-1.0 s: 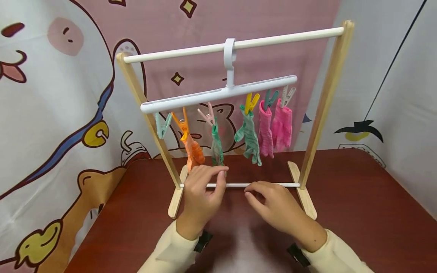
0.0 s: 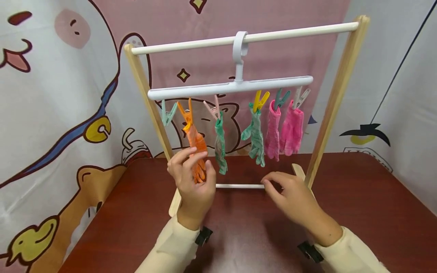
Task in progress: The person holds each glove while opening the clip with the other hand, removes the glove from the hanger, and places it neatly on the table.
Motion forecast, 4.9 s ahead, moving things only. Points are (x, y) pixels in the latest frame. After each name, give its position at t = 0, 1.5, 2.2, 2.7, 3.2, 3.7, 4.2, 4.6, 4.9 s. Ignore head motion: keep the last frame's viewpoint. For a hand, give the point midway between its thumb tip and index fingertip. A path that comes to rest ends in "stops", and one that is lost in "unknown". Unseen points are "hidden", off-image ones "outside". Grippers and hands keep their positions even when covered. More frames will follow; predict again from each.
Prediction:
orange glove: (198, 150) (206, 154) (214, 164) (222, 165) (233, 168) (242, 172) (250, 178) (253, 180) (253, 181)
left hand: (211, 156) (202, 154) (215, 159) (226, 167) (238, 175) (249, 181) (251, 186) (252, 191) (253, 192)
right hand: (268, 183) (267, 185) (265, 177) (260, 179) (256, 180) (255, 186) (253, 187) stops

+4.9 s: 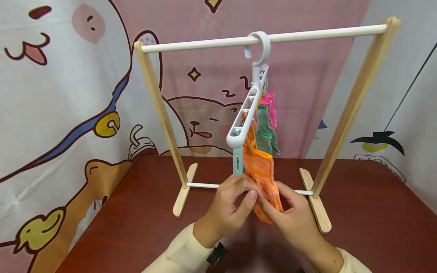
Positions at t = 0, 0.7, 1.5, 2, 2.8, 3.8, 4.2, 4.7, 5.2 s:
orange glove: (263, 183) (260, 184) (259, 185) (258, 184) (260, 187) (262, 196) (261, 196) (260, 193) (260, 192)
orange clip: (251, 138) (251, 138) (251, 139) (252, 139) (255, 142) (251, 142) (243, 137) (231, 132) (194, 110)
left hand: (263, 194) (246, 168) (254, 139) (258, 130) (259, 134) (257, 133) (251, 127) (238, 135) (205, 141)

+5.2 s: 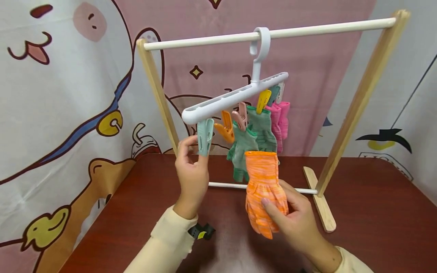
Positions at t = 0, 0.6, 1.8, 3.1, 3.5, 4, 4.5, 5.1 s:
orange glove: (264, 192) (261, 191) (300, 177) (336, 170) (360, 178) (364, 187) (354, 198) (366, 208)
left hand: (208, 140) (176, 141) (189, 155) (189, 152) stops
right hand: (267, 196) (266, 196) (302, 178) (344, 162) (366, 170) (370, 181) (358, 191) (363, 194)

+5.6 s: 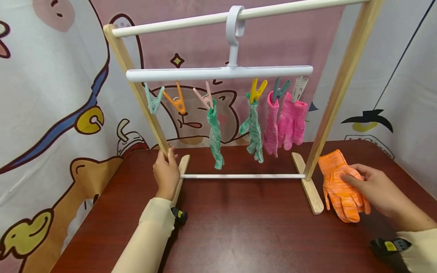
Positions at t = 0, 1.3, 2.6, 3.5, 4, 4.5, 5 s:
orange glove: (342, 187) (344, 203) stops
right hand: (346, 173) (350, 186) (323, 172) (306, 144) (301, 132) (299, 127) (298, 133)

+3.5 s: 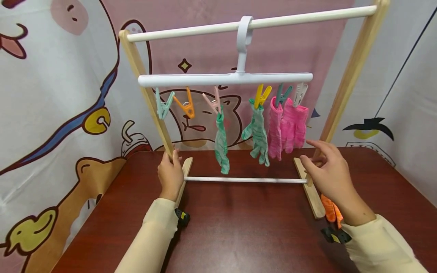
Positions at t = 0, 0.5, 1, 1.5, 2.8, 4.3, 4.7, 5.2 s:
pink glove: (294, 126) (294, 126) (294, 125) (293, 131) (288, 157) (273, 172) (265, 175) (259, 173)
left hand: (179, 147) (179, 148) (179, 147) (179, 147) (176, 146) (248, 169) (259, 174) (262, 178)
right hand: (309, 148) (305, 137) (303, 132) (301, 138) (293, 158) (278, 170) (269, 176) (265, 178)

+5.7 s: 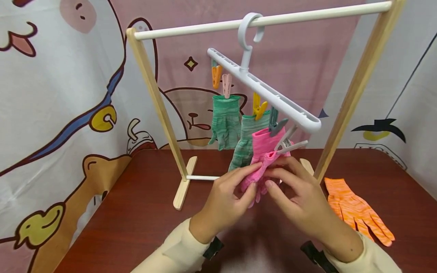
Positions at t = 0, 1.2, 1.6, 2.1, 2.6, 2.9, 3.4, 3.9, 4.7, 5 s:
pink glove: (258, 177) (269, 181) (271, 183) (274, 186) (279, 190) (278, 192) (279, 193) (280, 198) (279, 200) (279, 203)
left hand: (265, 175) (258, 176) (261, 177) (274, 173) (280, 164) (280, 165) (280, 165) (282, 167) stops
right hand: (270, 181) (299, 134) (296, 135) (295, 136) (293, 136) (294, 135) stops

